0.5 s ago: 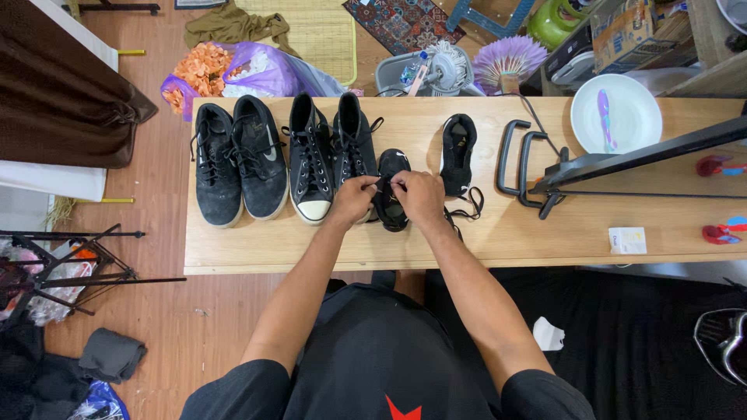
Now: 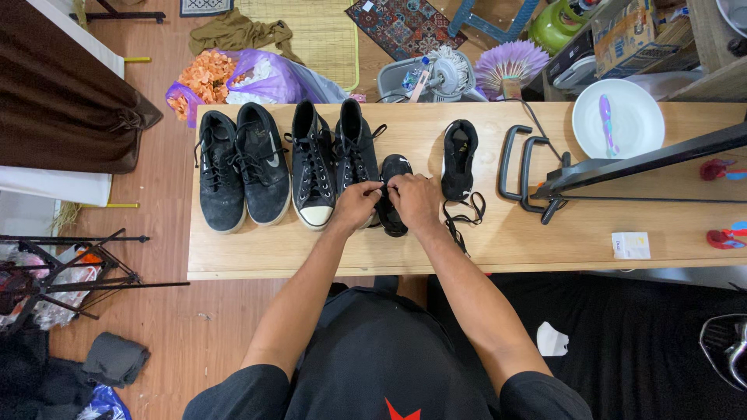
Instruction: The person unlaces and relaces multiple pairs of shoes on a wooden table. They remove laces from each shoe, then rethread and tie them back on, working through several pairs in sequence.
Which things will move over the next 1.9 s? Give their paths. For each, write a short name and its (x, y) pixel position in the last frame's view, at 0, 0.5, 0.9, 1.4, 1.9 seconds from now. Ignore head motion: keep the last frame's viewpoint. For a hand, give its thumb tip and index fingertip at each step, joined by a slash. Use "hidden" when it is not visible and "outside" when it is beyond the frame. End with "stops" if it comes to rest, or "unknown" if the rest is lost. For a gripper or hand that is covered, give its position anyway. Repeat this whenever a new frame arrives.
small black sneaker: (394, 192) (397, 187) (400, 189) (399, 186) (416, 174)
black shoelace: (384, 190) (388, 194) (372, 177) (360, 218) (380, 208)
left hand: (379, 194)/(380, 185) (383, 184)/(382, 182) (304, 141)/(308, 142) (342, 200)/(335, 188) (378, 172)/(377, 180)
right hand: (391, 190)/(392, 187) (398, 189)/(404, 172) (412, 193)/(429, 178) (415, 186)/(420, 179) (437, 170)/(440, 164)

